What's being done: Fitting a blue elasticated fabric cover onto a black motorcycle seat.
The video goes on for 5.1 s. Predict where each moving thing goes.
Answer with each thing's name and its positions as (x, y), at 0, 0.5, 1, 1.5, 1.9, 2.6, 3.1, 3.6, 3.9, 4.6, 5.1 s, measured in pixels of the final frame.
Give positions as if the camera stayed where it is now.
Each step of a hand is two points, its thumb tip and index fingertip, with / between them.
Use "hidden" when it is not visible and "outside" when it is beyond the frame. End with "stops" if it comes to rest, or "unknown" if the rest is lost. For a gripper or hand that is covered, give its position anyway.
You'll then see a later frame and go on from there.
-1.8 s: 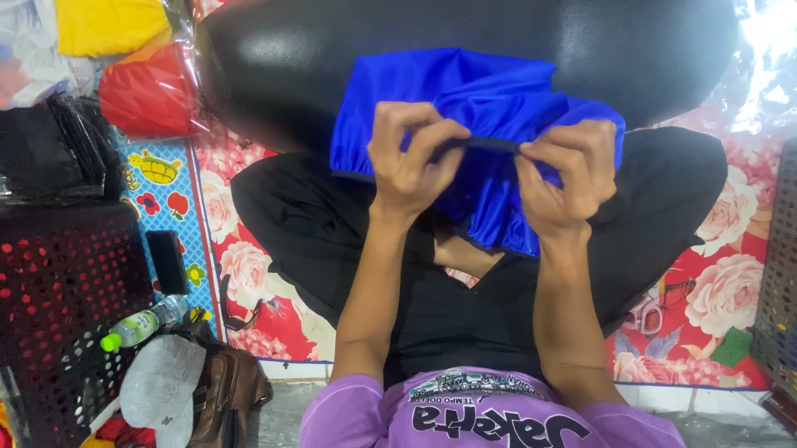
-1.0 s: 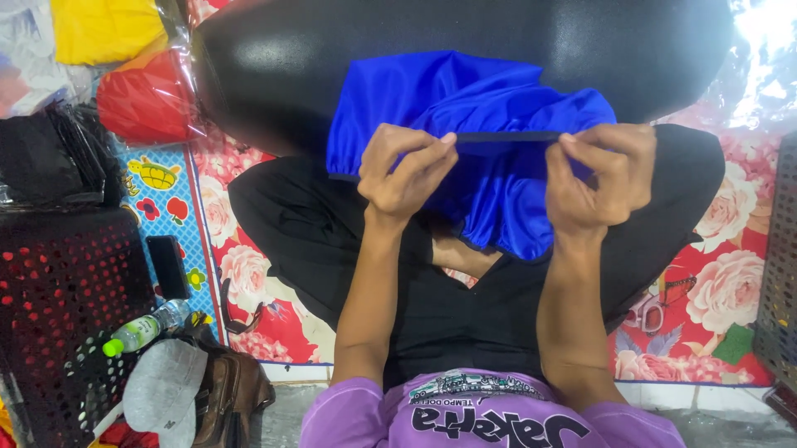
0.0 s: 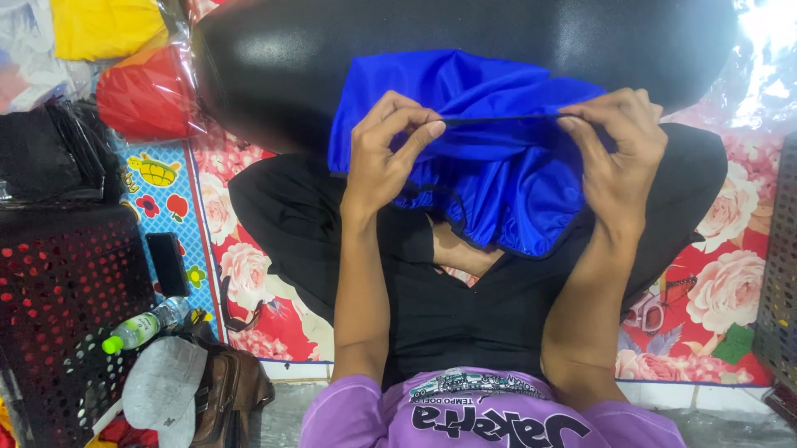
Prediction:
blue elasticated seat cover: (479, 134) (478, 135) (478, 127) (473, 126) (473, 117) (480, 131) (468, 135) (466, 138) (466, 138) (468, 130) (459, 119)
left hand: (442, 128)/(440, 119) (440, 126)/(440, 130) (433, 135)/(434, 143) (448, 138)/(442, 145) (485, 141)/(496, 138) (405, 113)/(407, 116) (456, 128)/(451, 108) (442, 122)/(440, 130) (430, 118)/(431, 127) (437, 131)/(416, 112) (466, 128)/(467, 141)
right hand: (556, 117)/(562, 110) (565, 117)/(564, 121) (566, 112)/(572, 129) (546, 131)/(550, 140) (534, 134)/(536, 146) (615, 99)/(610, 119) (535, 117)/(551, 107) (558, 116)/(553, 136) (580, 119)/(573, 130) (566, 124)/(569, 139) (522, 131)/(534, 142)

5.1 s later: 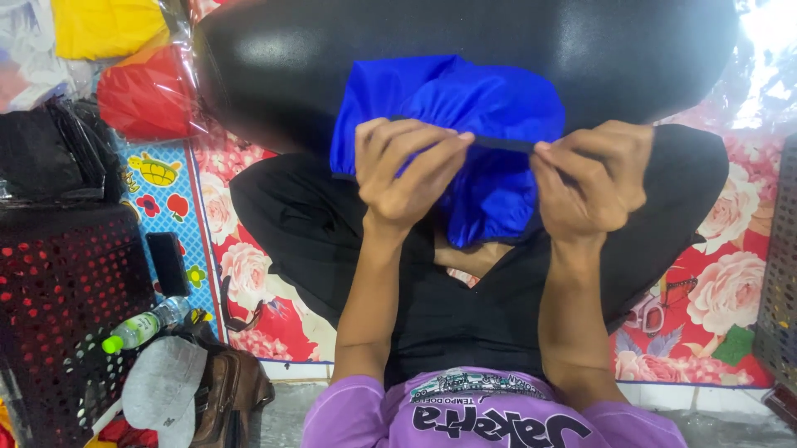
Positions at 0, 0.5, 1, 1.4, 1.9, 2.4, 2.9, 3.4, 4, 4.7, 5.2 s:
blue elasticated seat cover: (461, 118) (478, 126) (479, 128) (471, 133) (470, 135) (465, 126) (461, 104) (476, 121) (482, 120) (470, 124) (470, 125)
left hand: (468, 128)/(468, 140) (436, 126)/(429, 131) (422, 115)/(423, 108) (444, 128)/(442, 130) (429, 121)/(429, 124) (406, 115)/(408, 108) (485, 123)/(491, 132) (433, 122)/(428, 127) (421, 110)/(419, 111) (442, 121)/(437, 130) (437, 117)/(435, 118)
right hand: (524, 131)/(536, 142) (591, 110)/(591, 130) (596, 106)/(603, 113) (539, 122)/(537, 129) (576, 120)/(568, 134) (550, 116)/(555, 113) (510, 136)/(514, 142) (608, 120)/(599, 145) (616, 98)/(627, 112) (560, 122)/(561, 125) (566, 117)/(570, 120)

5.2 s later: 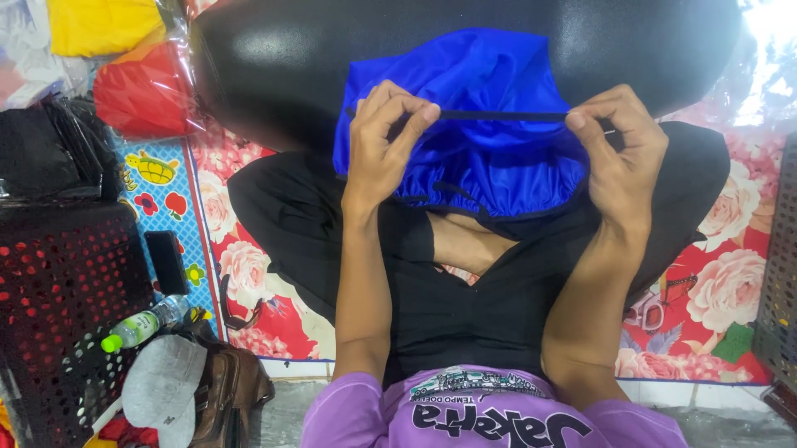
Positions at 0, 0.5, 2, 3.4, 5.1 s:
blue elasticated seat cover: (471, 122) (474, 113) (483, 98) (576, 112) (476, 129)
left hand: (437, 114)/(435, 115) (411, 115)/(411, 116) (415, 108)/(411, 107) (462, 159)/(411, 106) (177, 115)/(128, 24)
right hand: (567, 114)/(571, 117) (570, 112)/(574, 117) (603, 98)/(613, 110) (748, 136)/(760, 116) (739, 166)/(753, 94)

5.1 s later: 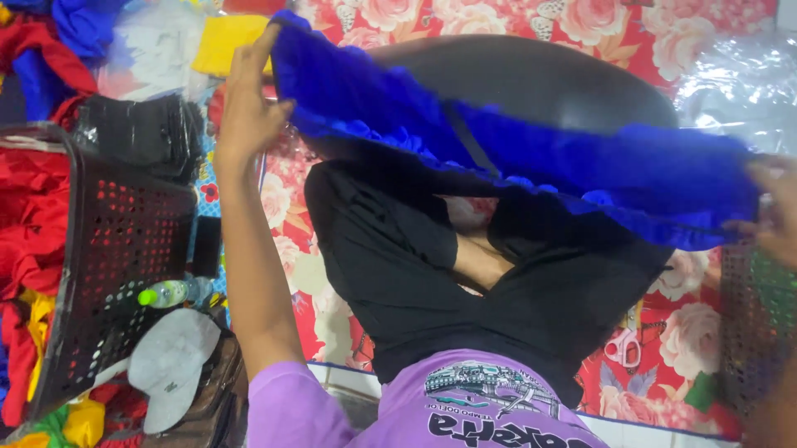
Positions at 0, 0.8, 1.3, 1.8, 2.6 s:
blue elasticated seat cover: (511, 152) (544, 25) (542, 90) (526, 74) (517, 78)
left hand: (283, 103)/(280, 30) (306, 68)/(320, 22) (323, 82)/(333, 66) (301, 91)/(303, 82) (302, 74)/(298, 71)

